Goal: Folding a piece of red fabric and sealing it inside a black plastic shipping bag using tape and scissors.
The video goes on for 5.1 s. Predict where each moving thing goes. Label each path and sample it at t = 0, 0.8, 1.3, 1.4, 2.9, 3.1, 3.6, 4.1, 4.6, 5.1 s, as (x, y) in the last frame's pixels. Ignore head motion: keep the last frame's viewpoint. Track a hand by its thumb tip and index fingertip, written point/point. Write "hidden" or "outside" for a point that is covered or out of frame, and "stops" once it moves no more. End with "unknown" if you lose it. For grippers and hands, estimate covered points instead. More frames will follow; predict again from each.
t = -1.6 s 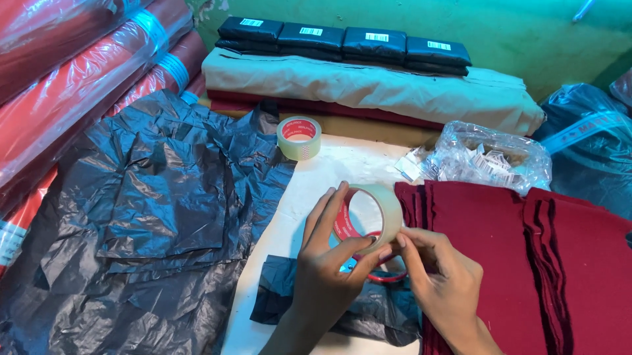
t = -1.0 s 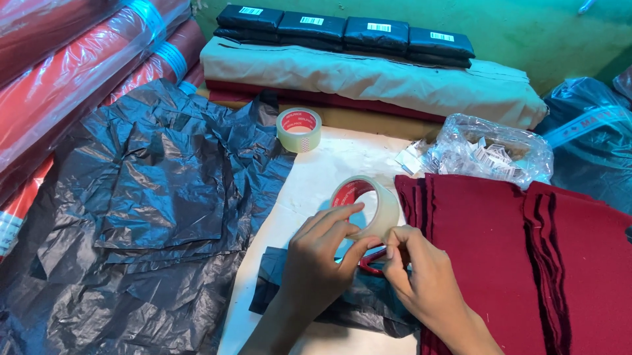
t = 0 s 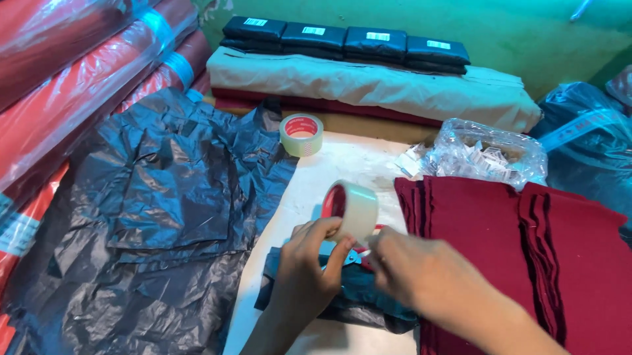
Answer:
clear tape roll with red core: (350, 212) (356, 297) (351, 300) (353, 300) (352, 308) (350, 313) (342, 316) (328, 319) (325, 320) (332, 324)
red-handled scissors: (361, 257) (361, 257) (361, 257) (361, 257) (361, 257) (361, 257) (361, 257) (360, 254) (410, 250) (416, 290)
left hand: (351, 242)/(343, 226) (372, 299)/(340, 268) (359, 268)/(330, 269) (361, 269)/(334, 266) (362, 276)/(332, 284) (356, 284)/(342, 268) (359, 290)/(352, 243) (348, 290)/(347, 252) (340, 296)/(341, 253) (350, 307)/(351, 262)
right hand: (379, 268)/(384, 259) (373, 246)/(379, 232) (371, 247)/(389, 245) (370, 246)/(387, 244) (365, 245)/(383, 246) (362, 249)/(376, 244) (369, 228)/(371, 212) (384, 260)/(355, 234) (419, 267)/(401, 234) (424, 323)/(394, 277)

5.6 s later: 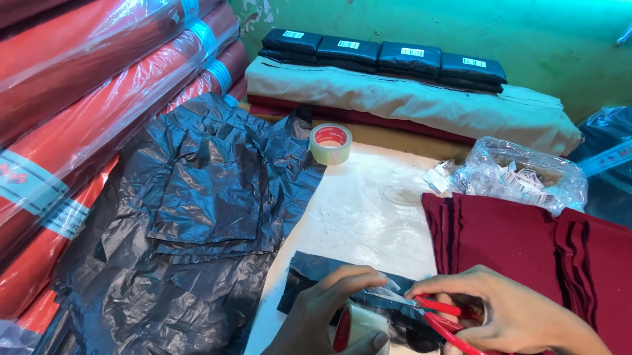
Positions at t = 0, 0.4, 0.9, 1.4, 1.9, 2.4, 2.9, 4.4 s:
clear tape roll with red core: (362, 330) (360, 331) (331, 273) (310, 203) (319, 210) stops
red-handled scissors: (427, 310) (434, 314) (436, 252) (390, 223) stops
black plastic-wrapped package: (361, 298) (361, 298) (361, 298) (361, 298) (357, 291) (345, 294) stops
left hand: (387, 327)/(387, 277) (383, 328)/(386, 277) (350, 262)/(351, 197) (347, 214)/(369, 189) (364, 291)/(383, 259) (337, 315)/(349, 284) (334, 321)/(346, 302) (347, 344)/(351, 323)
right hand: (435, 331)/(401, 300) (438, 331)/(405, 301) (433, 275)/(426, 244) (394, 236)/(402, 224) (370, 325)/(365, 303) (377, 285)/(372, 279) (366, 286)/(360, 292) (349, 299)/(363, 308)

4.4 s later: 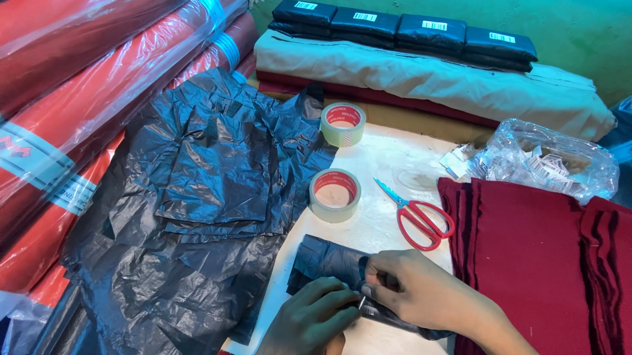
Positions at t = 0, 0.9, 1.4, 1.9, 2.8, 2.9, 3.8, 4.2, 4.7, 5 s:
black plastic-wrapped package: (367, 284) (365, 286) (364, 286) (364, 284) (372, 286) (372, 287) (368, 276) (386, 290) stops
left hand: (363, 331)/(366, 310) (358, 324)/(365, 306) (351, 319)/(364, 306) (355, 324)/(363, 314) (337, 305)/(346, 290) (338, 306)/(344, 284) (351, 258)/(348, 252) (382, 259)/(376, 250) (379, 259)/(378, 256) (388, 247)/(379, 241)
right hand: (364, 286)/(379, 295) (362, 294)/(370, 298) (366, 286)/(372, 277) (367, 289)/(379, 283) (400, 302)/(420, 299) (401, 306)/(416, 301) (383, 303)/(386, 276) (403, 246)/(406, 261) (397, 252)/(395, 253) (391, 255)/(393, 255)

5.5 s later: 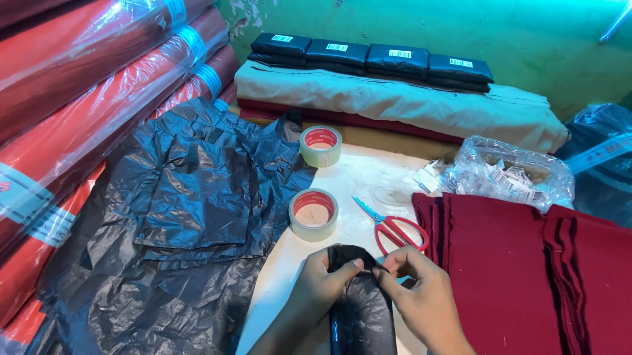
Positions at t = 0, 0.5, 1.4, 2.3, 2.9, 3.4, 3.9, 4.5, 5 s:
left hand: (362, 260)/(367, 258) (349, 243)/(360, 249) (361, 256)/(360, 253) (370, 267)/(369, 263) (362, 265)/(352, 259) (357, 266)/(354, 266) (360, 273)/(365, 268) (365, 273)/(369, 257) (368, 262)/(369, 261)
right hand: (378, 271)/(385, 274) (375, 276)/(369, 274) (382, 284)/(379, 283) (376, 271)/(373, 267) (381, 272)/(370, 272) (378, 274)/(370, 272) (377, 273)/(371, 270) (375, 271)/(375, 237) (384, 259)/(387, 261)

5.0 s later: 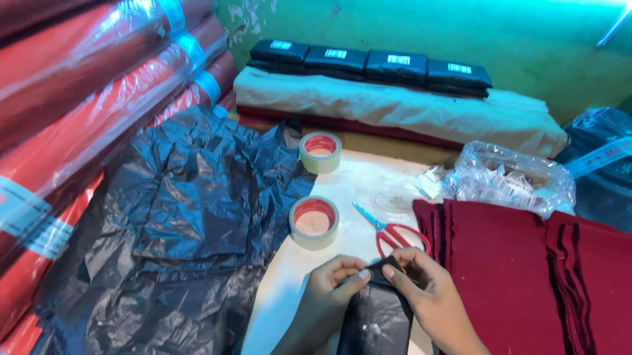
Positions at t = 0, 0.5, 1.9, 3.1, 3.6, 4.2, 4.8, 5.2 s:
clear tape roll with red core: (314, 222) (314, 222) (314, 222) (314, 222) (314, 222) (352, 244) (361, 250) (350, 250)
red-handled scissors: (390, 232) (390, 232) (390, 232) (380, 232) (374, 253) (378, 276) stops
left hand: (370, 270)/(370, 269) (373, 283)/(370, 268) (362, 272)/(364, 260) (363, 315)/(367, 299) (333, 266)/(337, 247) (362, 269)/(355, 210) (375, 280)/(366, 224) (355, 283)/(357, 225)
right hand: (385, 267)/(388, 269) (382, 276)/(380, 276) (388, 313)/(365, 280) (387, 248)/(387, 219) (381, 262)/(382, 246) (383, 258)/(379, 236) (385, 247)/(380, 235) (386, 244)/(381, 246)

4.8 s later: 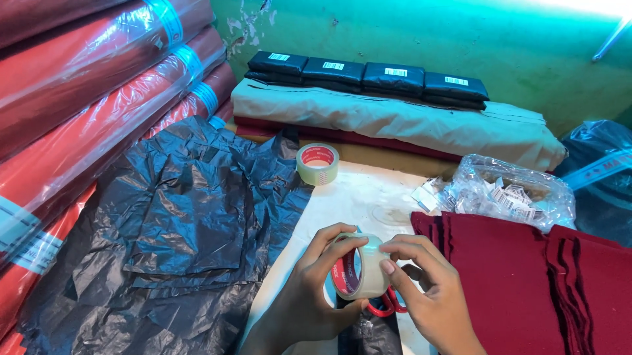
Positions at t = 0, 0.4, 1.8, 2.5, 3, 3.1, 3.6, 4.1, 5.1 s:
clear tape roll with red core: (359, 267) (349, 267) (299, 320) (293, 325) (290, 323) (290, 324) (289, 327) (292, 326) hidden
red-handled scissors: (383, 299) (383, 299) hidden (380, 262) (397, 280) (396, 288) (369, 288) (373, 288) (392, 232)
left hand: (374, 299)/(365, 240) (353, 302)/(356, 241) (305, 330)/(303, 271) (291, 318)/(301, 275) (292, 315)/(298, 273) (292, 317)/(299, 273) (294, 321)/(305, 275) (294, 320)/(306, 268) (339, 268)/(350, 221)
right hand: (385, 262)/(379, 249) (385, 260)/(380, 261) (324, 265)/(321, 248) (390, 278)/(389, 247) (376, 315)/(376, 248) (382, 320)/(376, 260) (360, 318)/(353, 273) (365, 329)/(363, 289) (384, 276)/(387, 272)

